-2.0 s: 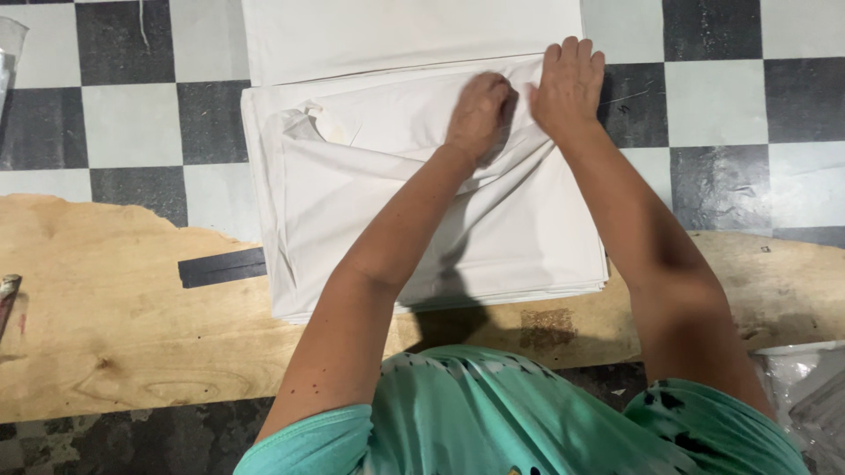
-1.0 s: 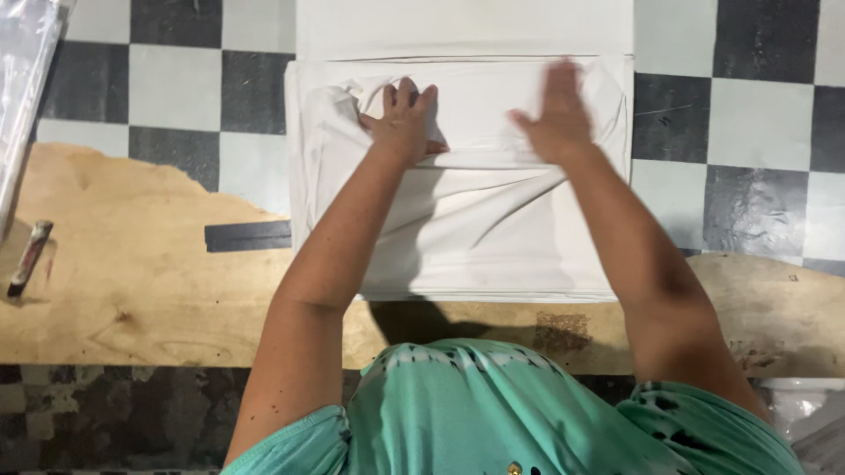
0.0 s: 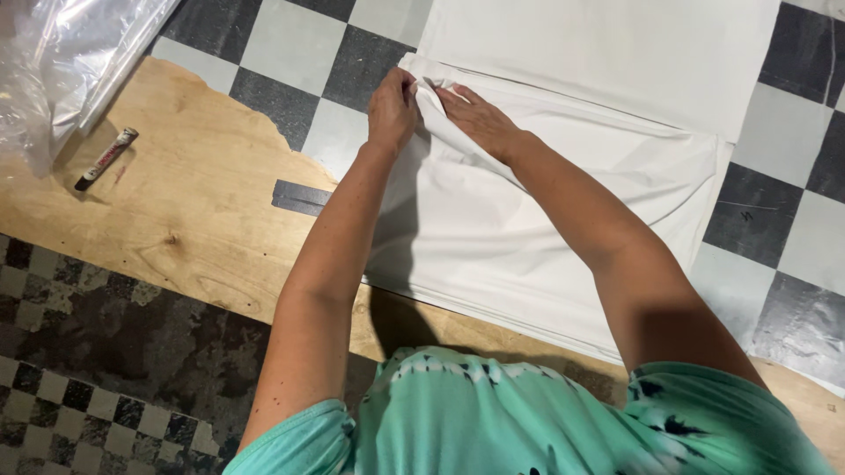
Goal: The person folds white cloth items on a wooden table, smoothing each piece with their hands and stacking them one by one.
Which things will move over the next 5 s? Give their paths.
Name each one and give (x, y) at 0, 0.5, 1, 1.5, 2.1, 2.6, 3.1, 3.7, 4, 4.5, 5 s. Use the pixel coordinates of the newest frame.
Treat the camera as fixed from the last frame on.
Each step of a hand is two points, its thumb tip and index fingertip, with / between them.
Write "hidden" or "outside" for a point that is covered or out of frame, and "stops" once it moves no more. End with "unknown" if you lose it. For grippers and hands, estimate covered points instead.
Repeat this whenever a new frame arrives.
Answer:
white cloth piece: (541, 205) (542, 200) (540, 206) (535, 207) (554, 201) (569, 175) (564, 177) (547, 180) (558, 165) (547, 171) (554, 177)
left hand: (412, 86)/(411, 84) (422, 96)/(414, 95) (432, 97)/(453, 82) (403, 81)/(399, 71) (477, 151)/(481, 122) (393, 214)/(382, 213) (389, 216)/(377, 225) (393, 218)/(381, 227) (396, 205)/(386, 186) (418, 186)/(413, 161) (405, 163)/(395, 146)
right hand: (453, 123)/(429, 102) (496, 144)/(475, 118) (586, 169)/(615, 190) (708, 163)/(736, 140) (642, 171)/(658, 138) (691, 297)/(713, 301) (692, 300)/(704, 312) (438, 164)/(425, 125) (430, 127)/(437, 88) (616, 209)/(659, 186) (672, 266)/(695, 258)

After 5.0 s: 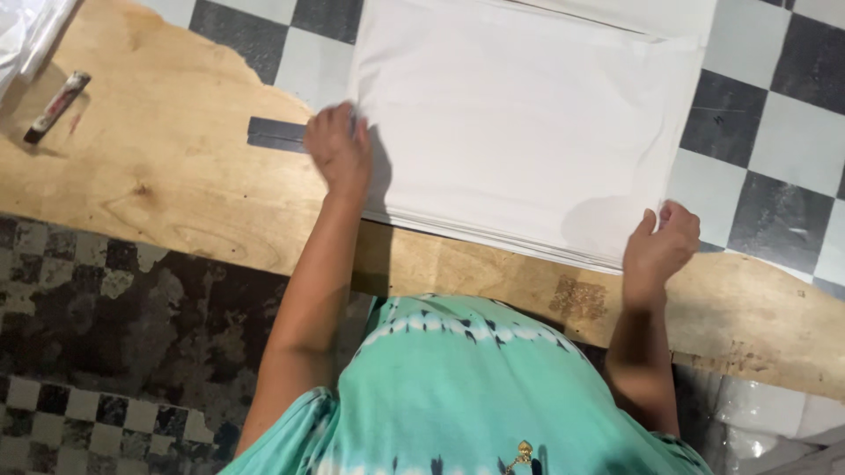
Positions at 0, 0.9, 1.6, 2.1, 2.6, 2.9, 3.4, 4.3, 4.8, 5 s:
white cloth piece: (522, 129) (515, 143) (511, 139) (507, 123) (516, 141) (508, 142) (516, 137) (510, 134) (507, 137) (506, 139)
left hand: (364, 126)/(351, 109) (336, 193)/(327, 199) (336, 167)/(321, 174) (360, 81)/(345, 85) (453, 45)/(465, 28) (453, 35)/(457, 32) (475, 120)/(470, 108) (433, 159)/(436, 110) (442, 127)/(429, 111) (435, 98)/(415, 98)
right hand: (643, 213)/(664, 203) (647, 238)/(652, 252) (640, 218)/(656, 227) (669, 79)/(684, 78) (558, 61)/(562, 58) (562, 61)/(567, 59) (536, 126)/(540, 117) (540, 156)/(562, 141) (550, 144)/(563, 137) (547, 143)/(565, 133)

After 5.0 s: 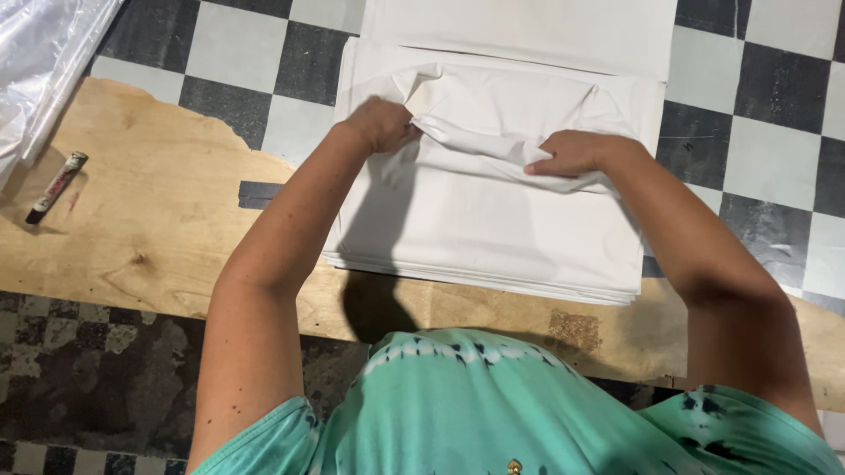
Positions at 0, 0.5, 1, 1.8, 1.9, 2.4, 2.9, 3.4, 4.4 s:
white cloth piece: (488, 169) (488, 186) (487, 190) (487, 188) (486, 186) (479, 171) (496, 163) (501, 158) (525, 24)
left hand: (417, 135)/(399, 136) (394, 107)/(350, 76) (362, 74)/(346, 66) (346, 57)/(345, 40) (344, 39)/(347, 23) (388, 92)/(372, 56) (343, 237)/(326, 216) (339, 229)/(322, 228) outside
right hand: (527, 170)/(546, 159) (628, 155)/(658, 124) (640, 117)/(648, 103) (659, 104)/(673, 88) (659, 101)/(670, 79) (543, 119)/(574, 78) (608, 256)/(634, 237) (634, 254)/(641, 257) outside

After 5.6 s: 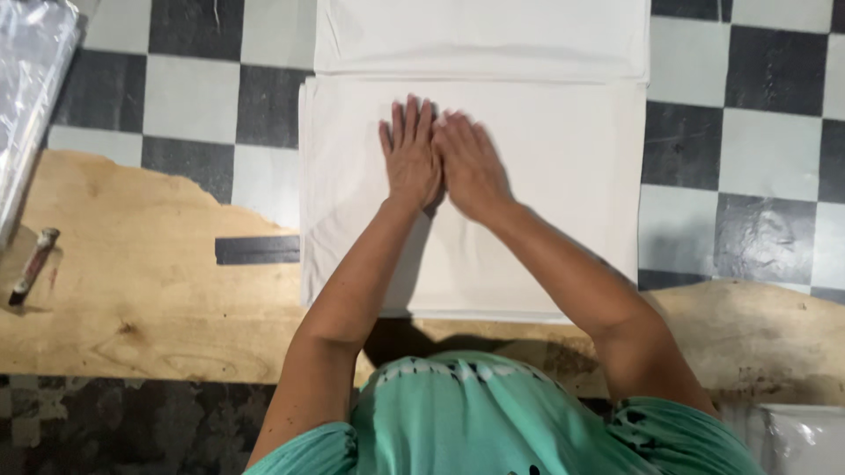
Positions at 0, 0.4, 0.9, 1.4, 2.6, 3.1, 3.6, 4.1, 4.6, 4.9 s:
white cloth piece: (473, 195) (473, 195) (473, 167) (468, 172) (469, 179) (469, 187) (465, 178) (472, 173) stops
left hand: (426, 128)/(410, 94) (333, 113)/(313, 83) (317, 76)/(323, 51) (329, 76)/(330, 79) (429, 171)/(441, 144) (432, 191)/(426, 191) (434, 182)/(420, 132) (383, 134)/(339, 129) (312, 97)/(307, 88) (312, 62)/(309, 50)
right hand: (461, 149)/(463, 115) (573, 94)/(592, 65) (559, 77)/(559, 75) (554, 78)/(549, 73) (487, 146)/(488, 147) (486, 199)/(491, 168) (489, 193)/(489, 124) (547, 130)/(590, 140) (619, 91)/(642, 86) (618, 79)/(633, 59)

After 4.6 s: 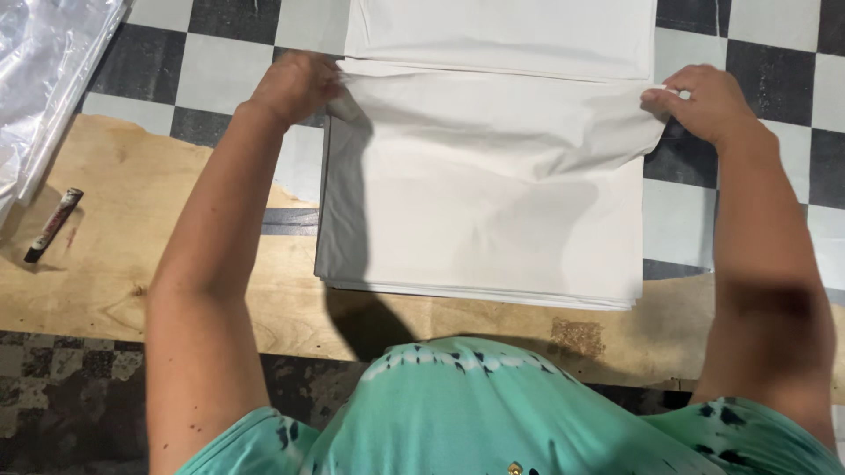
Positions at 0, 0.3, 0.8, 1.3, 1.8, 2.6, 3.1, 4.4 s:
white cloth piece: (486, 182) (487, 173) (484, 168) (491, 153) (490, 162) (488, 172) (492, 184) outside
left hand: (339, 93)/(335, 84) (340, 59)/(338, 48) (416, 125)/(403, 90) (364, 198)/(341, 167) (334, 240)/(319, 248) (391, 265)/(419, 288) (355, 271)/(367, 288) outside/(307, 4)
right hand: (645, 100)/(668, 96) (643, 88)/(659, 70) (497, 150)/(512, 107) (592, 208)/(621, 176) (632, 254)/(652, 265) (675, 244)/(656, 221) (666, 254)/(649, 248) outside

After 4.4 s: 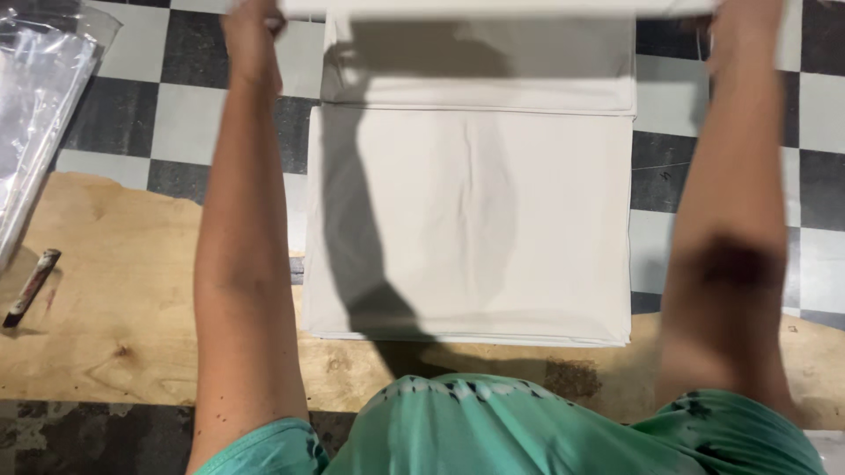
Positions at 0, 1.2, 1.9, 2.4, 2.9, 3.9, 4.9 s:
white cloth piece: (488, 13) (476, 39) (484, 73) stops
white cloth piece: (469, 222) (469, 222) (469, 222) (459, 205) (471, 226) (479, 198) (473, 224)
left hand: (291, 24)/(291, 44) (347, 95)/(321, 74) (356, 183)/(331, 155) (334, 277)/(324, 286) (338, 288)/(329, 297) (340, 117)/(344, 104) (357, 259)/(375, 265)
right hand: outside (587, 76)/(625, 55) (579, 147)/(601, 121) (622, 263)/(634, 269) (627, 287)/(640, 290) (604, 115)/(600, 115) (603, 163)/(602, 164)

